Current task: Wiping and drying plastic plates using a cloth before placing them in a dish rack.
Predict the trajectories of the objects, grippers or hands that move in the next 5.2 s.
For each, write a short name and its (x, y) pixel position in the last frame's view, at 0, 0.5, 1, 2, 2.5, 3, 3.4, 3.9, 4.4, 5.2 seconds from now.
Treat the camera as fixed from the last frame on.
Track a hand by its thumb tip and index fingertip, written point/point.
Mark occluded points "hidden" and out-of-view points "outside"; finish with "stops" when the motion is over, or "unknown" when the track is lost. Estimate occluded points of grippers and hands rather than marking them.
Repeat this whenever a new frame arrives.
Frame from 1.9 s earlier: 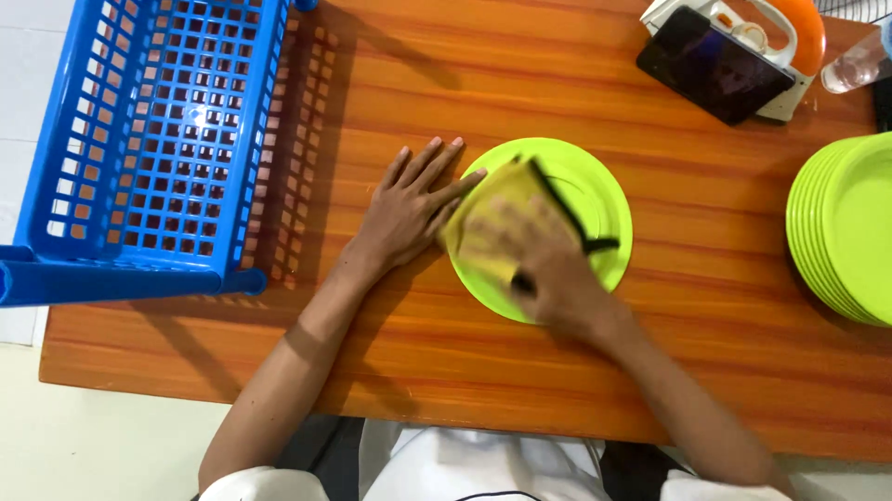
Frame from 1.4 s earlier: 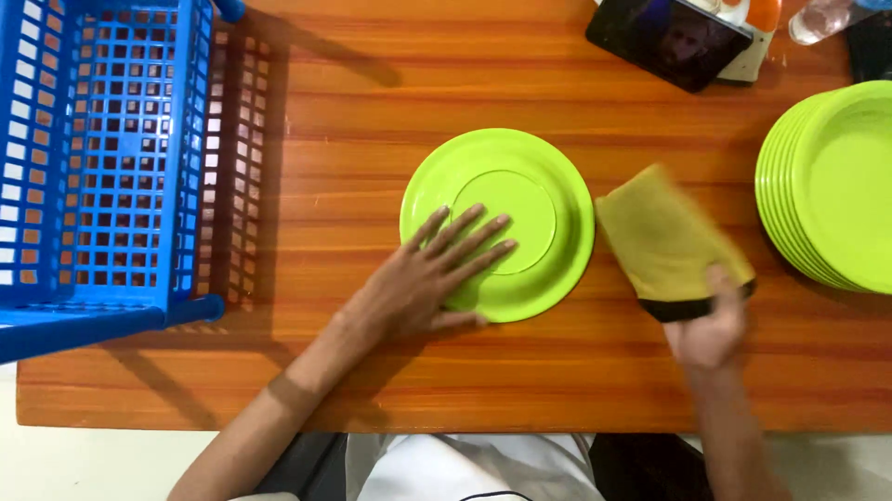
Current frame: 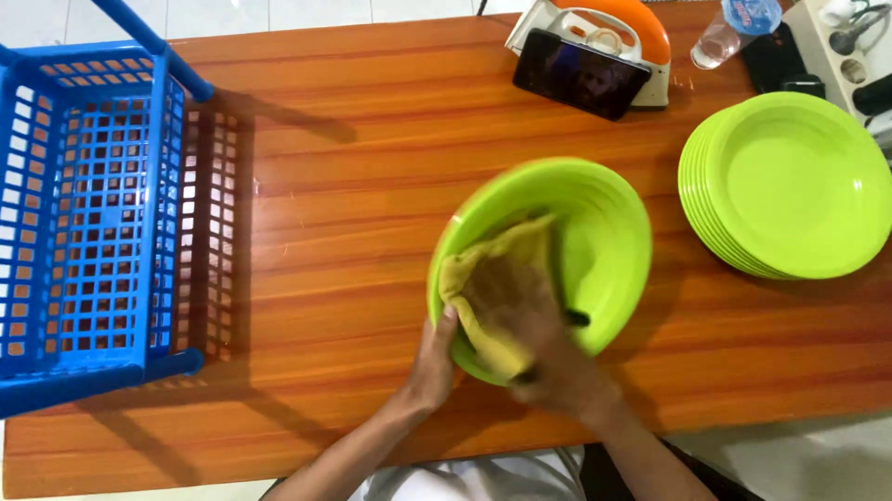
lime green plastic plate: (541, 267) (430, 183) (274, 199) (292, 217) (302, 224) (283, 94) (185, 157) (143, 183) (116, 181) (116, 181)
lime green plastic plate: (800, 185) (800, 185) (800, 185) (800, 185) (800, 185) (800, 185) (800, 185) (800, 185) (800, 185) (699, 128)
yellow cloth with black trim: (505, 292) (426, 271) (362, 239) (314, 159) (212, 125) (328, 313) (419, 257) (418, 252) (436, 266) (394, 293)
left hand: (449, 299)/(473, 286) (373, 284)/(397, 249) (244, 320)/(274, 290) (263, 316)/(250, 284) (256, 279)/(215, 234) (252, 216)/(235, 186) (206, 209)/(200, 171) (192, 213)/(161, 163) (226, 172)/(166, 122) (700, 248)/(712, 187)
right hand: (510, 379)/(488, 317) (422, 345)/(383, 295) (389, 301)/(352, 268) (317, 222)/(303, 150) (174, 187)/(191, 148) (298, 210)/(303, 168) (443, 226)/(415, 221) (443, 218)/(420, 216) (469, 243)/(440, 233) (438, 274)/(407, 298)

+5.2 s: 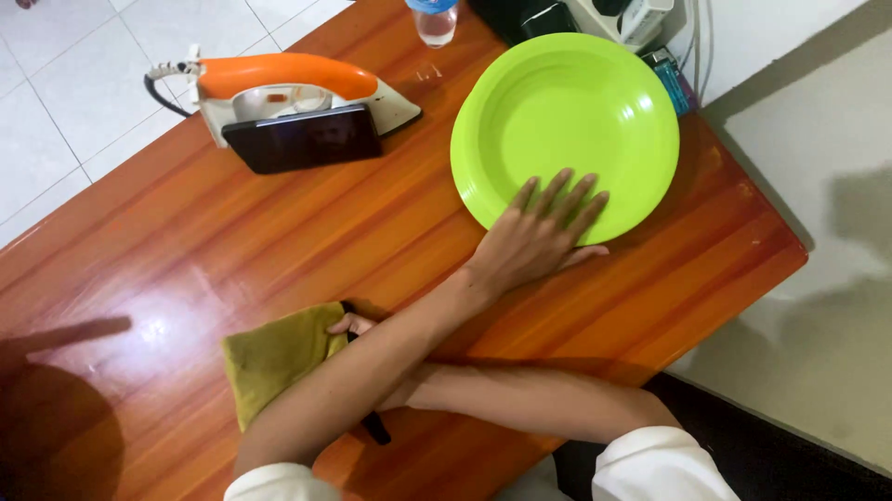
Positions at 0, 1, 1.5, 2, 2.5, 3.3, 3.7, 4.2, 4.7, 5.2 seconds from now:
lime green plastic plate: (571, 136) (713, 232) (381, 293) (357, 326) (341, 314) (337, 330) (322, 336) (358, 307) stops
yellow cloth with black trim: (286, 359) (362, 305) (438, 159) (459, 223) (409, 237) (323, 311) (307, 332) (319, 324) (346, 307) (320, 321)
left hand: (604, 262)/(606, 194) (664, 341)/(691, 323) (387, 389)/(396, 369) (364, 414)/(376, 398) (357, 388)/(370, 372) (367, 444)/(354, 399) (236, 356)/(206, 293) (286, 342)/(311, 309) (278, 334)/(302, 303) (271, 336)/(296, 300)
right hand: (334, 328)/(304, 360) (399, 276)/(358, 291) (497, 223)/(461, 214) (488, 243)/(468, 212) (424, 274)/(433, 252) (311, 365)/(280, 314) (307, 391)/(266, 341) (324, 386)/(272, 335) (328, 356)/(287, 313) (322, 373)/(276, 332)

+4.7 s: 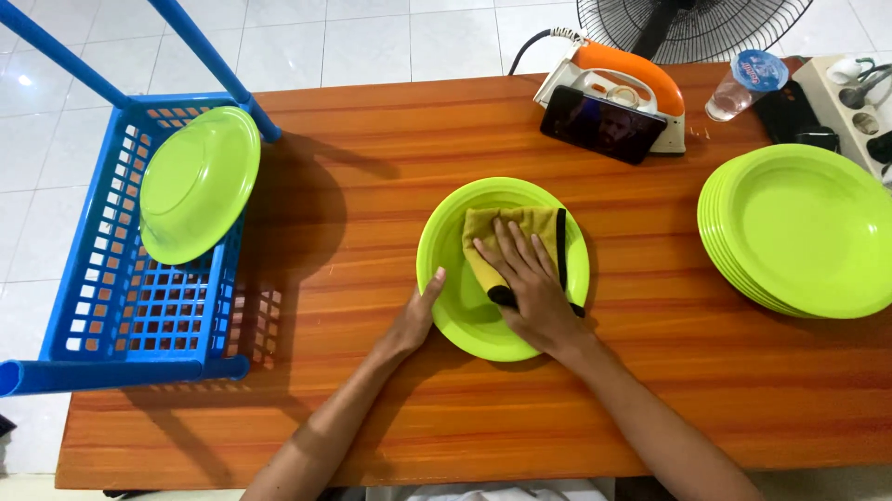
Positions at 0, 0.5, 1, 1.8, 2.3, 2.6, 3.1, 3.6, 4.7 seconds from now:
lime green plastic plate: (503, 269) (500, 268) (494, 266) (492, 273) (492, 267) (489, 263) (489, 264) (508, 260) (527, 279)
yellow cloth with black trim: (516, 252) (492, 259) (487, 261) (500, 255) (499, 255) (497, 252) (487, 254) (500, 253) (504, 263)
left hand: (438, 272)/(442, 264) (436, 270)/(440, 259) (430, 269)/(442, 261) (429, 280)/(445, 271) (431, 272)/(445, 261) (429, 269)/(443, 255) (425, 269)/(436, 257) (447, 267)/(470, 259) (453, 296)/(481, 290)
right hand: (484, 294)/(468, 245) (478, 307)/(457, 258) (488, 314)/(449, 259) (475, 303)/(459, 242) (472, 304)/(456, 242) (472, 297)/(455, 241) (462, 305)/(451, 252) (469, 299)/(461, 239) (468, 312)/(464, 246)

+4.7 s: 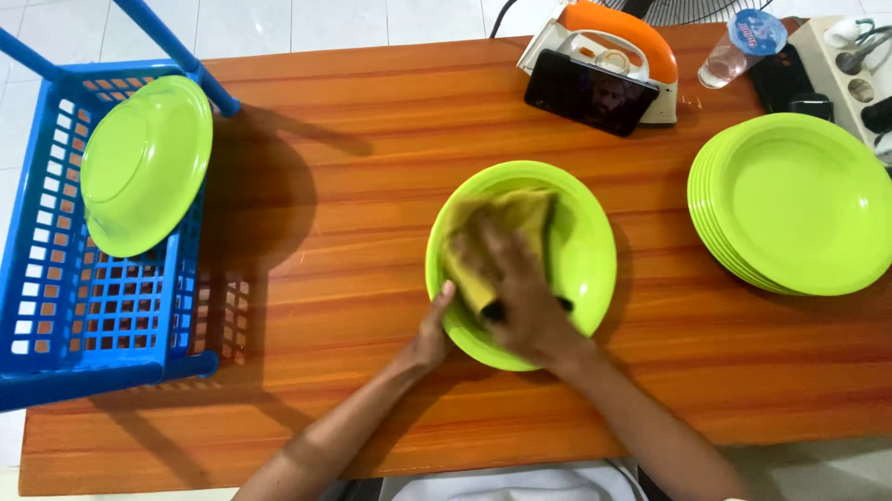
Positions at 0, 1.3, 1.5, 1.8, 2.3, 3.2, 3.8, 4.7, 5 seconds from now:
lime green plastic plate: (521, 264) (475, 225) (467, 225) (500, 249) (504, 246) (485, 222) (486, 237) stops
yellow cloth with black trim: (499, 250) (462, 285) (455, 285) (472, 266) (538, 220) (468, 269) (478, 256) stops
left hand: (445, 284)/(473, 277) (392, 257)/(451, 249) (383, 257)/(442, 244) (419, 266)/(464, 255) (424, 273)/(457, 262) (404, 252)/(453, 242) (403, 254)/(444, 239) stops
right hand: (461, 302)/(457, 233) (451, 345)/(424, 280) (449, 340)/(417, 278) (445, 324)/(430, 259) (482, 265)/(487, 206) (453, 324)/(433, 267) (454, 325)/(435, 256) (461, 328)/(437, 258) (460, 329)/(437, 257)

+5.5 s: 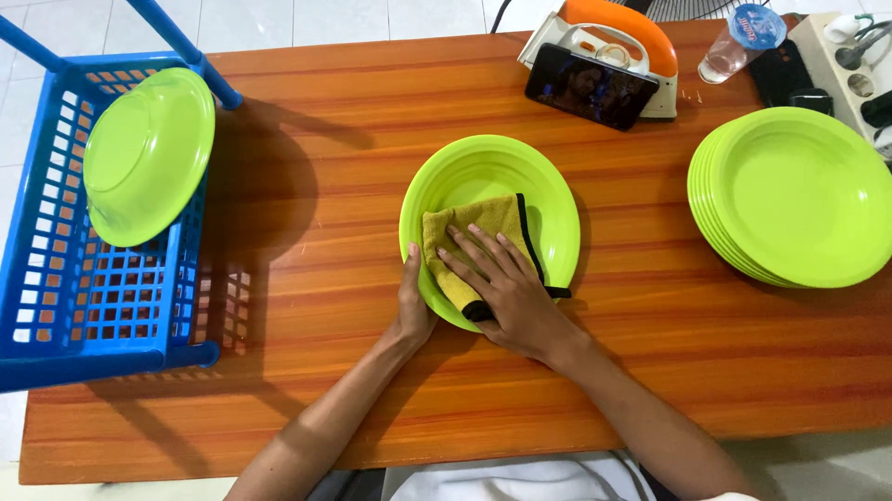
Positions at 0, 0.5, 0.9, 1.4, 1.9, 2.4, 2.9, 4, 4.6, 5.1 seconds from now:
lime green plastic plate: (489, 232) (490, 232) (504, 237) (517, 245) (508, 243) (464, 211) (443, 202) (451, 205) (487, 222) (488, 227)
yellow cloth with black trim: (479, 252) (478, 252) (486, 244) (489, 237) (499, 234) (494, 231) (459, 261) (456, 270) (473, 245) (476, 247)
left hand: (410, 246)/(450, 232) (410, 247)/(447, 231) (419, 248)/(455, 234) (431, 261)/(462, 248) (424, 260)/(466, 253) (383, 243)/(427, 223) (366, 241)/(419, 220) (377, 242)/(438, 231) (397, 246)/(450, 234) (397, 246)/(454, 234)
right hand: (462, 324)/(438, 252) (461, 322)/(437, 254) (458, 297)/(452, 236) (462, 297)/(455, 245) (465, 283)/(460, 224) (469, 292)/(457, 229) (452, 324)/(425, 261) (440, 334)/(417, 278) (449, 316)/(436, 259) (448, 326)/(421, 278)

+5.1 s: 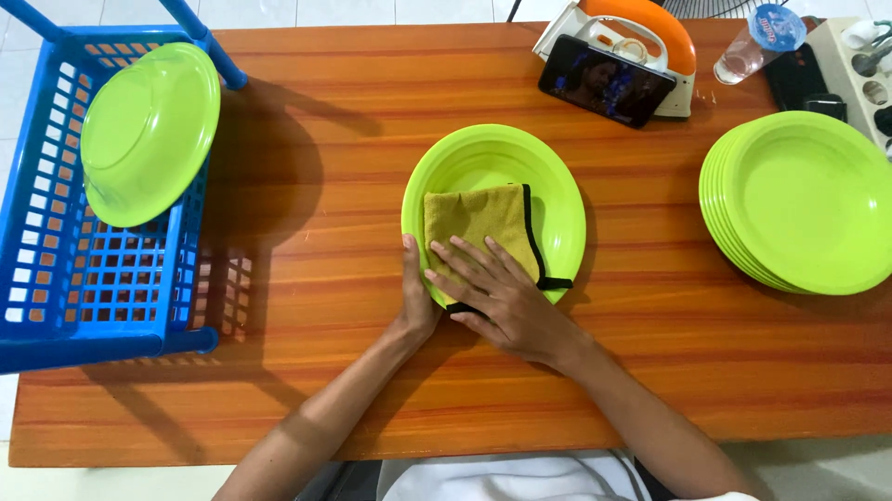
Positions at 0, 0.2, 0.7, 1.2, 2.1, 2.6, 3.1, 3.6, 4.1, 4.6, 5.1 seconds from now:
lime green plastic plate: (493, 223) (496, 225) (500, 229) (490, 223) (461, 201) (465, 200) (500, 225) stops
yellow cloth with black trim: (482, 242) (485, 244) (487, 250) (486, 249) (470, 259) (470, 261) (483, 254) stops
left hand: (401, 239)/(458, 228) (410, 243)/(461, 234) (413, 243)/(472, 240) (408, 241)/(459, 224) (392, 247)/(431, 230) (394, 236)/(446, 225) (435, 253)/(470, 246) stops
right hand: (451, 321)/(426, 272) (456, 314)/(427, 280) (461, 320)/(429, 287) (446, 336)/(440, 246) (465, 314)/(435, 257) (463, 325)/(431, 258) (459, 323)/(446, 250) stops

